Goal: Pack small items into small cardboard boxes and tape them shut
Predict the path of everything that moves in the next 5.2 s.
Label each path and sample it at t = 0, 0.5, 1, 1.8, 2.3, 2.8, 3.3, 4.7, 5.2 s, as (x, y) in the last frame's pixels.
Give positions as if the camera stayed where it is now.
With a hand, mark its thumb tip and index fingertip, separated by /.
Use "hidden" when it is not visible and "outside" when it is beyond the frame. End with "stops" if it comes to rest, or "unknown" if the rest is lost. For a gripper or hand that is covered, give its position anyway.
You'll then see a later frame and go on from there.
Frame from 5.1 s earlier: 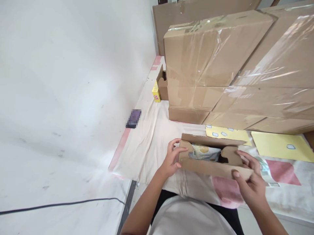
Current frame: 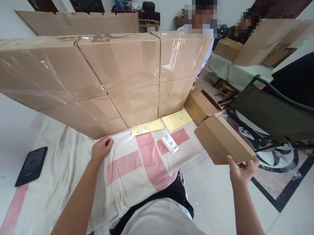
long brown cardboard box: (223, 140) (216, 138) (187, 156) (123, 147) stops
white tape dispenser: (170, 144) (170, 144) (170, 143) (169, 141) (169, 143) (168, 143) (170, 143) (162, 142) (162, 142)
left hand: (111, 141)/(111, 143) (117, 139)/(117, 141) (147, 176)/(135, 137) (112, 169)/(94, 148) (113, 171)/(92, 153) (162, 180)/(159, 170) (175, 152)/(167, 134) (35, 156)/(12, 161) (48, 160)/(34, 161)
right hand: (225, 155)/(235, 154) (215, 153)/(225, 149) (191, 176)/(194, 153) (166, 145)/(174, 141) (171, 143)/(176, 147) (171, 143)/(174, 146) (177, 146)/(178, 152) (185, 140)/(189, 146) (161, 150)/(165, 150)

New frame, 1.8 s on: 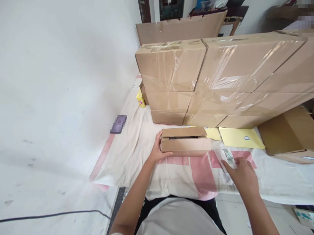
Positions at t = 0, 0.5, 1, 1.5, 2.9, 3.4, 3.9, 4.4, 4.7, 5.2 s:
long brown cardboard box: (185, 142) (186, 143) (185, 142) (185, 142) (185, 142) (185, 142) (185, 141) (181, 141) (182, 142) (179, 143)
white tape dispenser: (227, 159) (228, 161) (228, 161) (234, 163) (226, 156) (226, 156) hidden hidden hidden hidden
left hand: (173, 155)/(162, 131) (173, 158)/(161, 135) (216, 195)/(218, 183) (234, 176)/(230, 151) (125, 120)/(116, 118) (140, 127)/(134, 124) (174, 138)/(177, 135) (183, 149)/(183, 137) (186, 153)/(183, 139) (186, 153)/(183, 139)
right hand: (223, 160)/(233, 161) (231, 162)/(236, 170) (234, 163)/(234, 167) (244, 171)/(240, 177) (256, 170)/(260, 179) (230, 165)/(232, 167) (199, 157)/(196, 149) (187, 140)/(195, 127) (189, 140)/(195, 128) (187, 143)/(191, 127)

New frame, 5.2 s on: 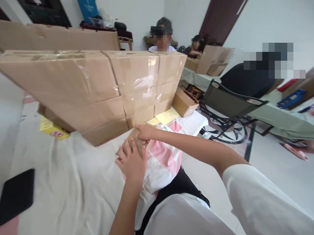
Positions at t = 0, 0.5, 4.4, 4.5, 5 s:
long brown cardboard box: (133, 144) (143, 140) hidden hidden hidden
long brown cardboard box: (55, 118) (55, 118) (125, 161) (134, 157) (142, 143)
small yellow carton: (54, 129) (54, 129) (138, 181) (137, 184) (199, 153)
left hand: (143, 147)/(135, 138) (143, 146)/(135, 138) (143, 179)/(137, 177) (141, 181)/(138, 177) (146, 190)/(132, 176)
right hand: (140, 138)/(136, 125) (158, 144)/(160, 123) (155, 156)/(147, 154) (160, 151)/(151, 149) (165, 150)/(163, 149)

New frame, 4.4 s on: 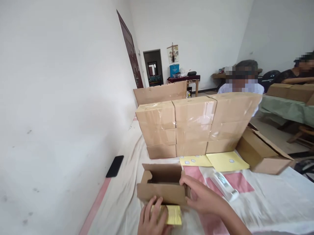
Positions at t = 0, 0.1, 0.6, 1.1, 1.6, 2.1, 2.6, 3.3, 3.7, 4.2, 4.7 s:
long brown cardboard box: (163, 184) (171, 187) (184, 177) (190, 189) (184, 186) (178, 185) (181, 186) (176, 192) stops
small yellow carton: (167, 215) (166, 218) (221, 212) (191, 191) (190, 189) (190, 189) (190, 189) (190, 189) (190, 189) hidden hidden
left hand: (173, 221)/(168, 211) (171, 221)/(169, 212) (167, 214)/(161, 191) (181, 199)/(186, 186) (169, 192)/(170, 186) (157, 190)/(149, 171) (167, 203)/(166, 188) (235, 201)/(217, 173) (234, 197)/(218, 172) (238, 204)/(222, 175) (238, 204)/(225, 178)
right hand: (190, 201)/(183, 192) (199, 200)/(189, 189) (206, 204)/(202, 199) (211, 205)/(205, 196) (208, 197)/(207, 178) (195, 194)/(201, 166) (204, 196)/(199, 185) (229, 187)/(233, 189) (247, 202)/(264, 217) outside outside

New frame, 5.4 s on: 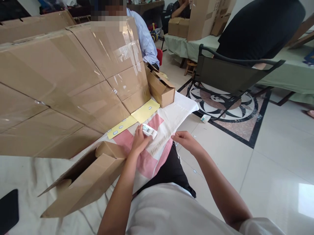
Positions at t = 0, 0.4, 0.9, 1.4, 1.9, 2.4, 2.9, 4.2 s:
left hand: (151, 134)/(142, 124) (144, 126)/(144, 124) stops
right hand: (170, 136)/(182, 140) (170, 138)/(182, 142) (168, 138)/(179, 142) (166, 136)/(176, 139) (166, 136)/(176, 140) (164, 135)/(173, 138) (161, 135)/(171, 137) (155, 133)/(163, 136)

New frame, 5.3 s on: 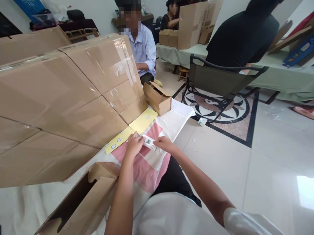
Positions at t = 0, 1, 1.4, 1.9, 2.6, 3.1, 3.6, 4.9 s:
long brown cardboard box: (82, 201) (82, 201) (82, 201) (82, 201) (82, 201) (81, 209) (90, 195) (93, 190)
left hand: (145, 138)/(145, 140) (145, 137)/(146, 141) (145, 137)/(146, 141) (145, 137)/(146, 141) (140, 148)/(141, 140) (78, 221)/(89, 202) (84, 220)/(77, 200) (96, 209)/(88, 195)
right hand: (153, 143)/(160, 144) (154, 144)/(158, 147) (155, 145)/(158, 147) (158, 145)/(161, 147) (163, 163)/(162, 158) (137, 181)/(133, 157) (86, 199)/(84, 173) (137, 168)/(140, 157)

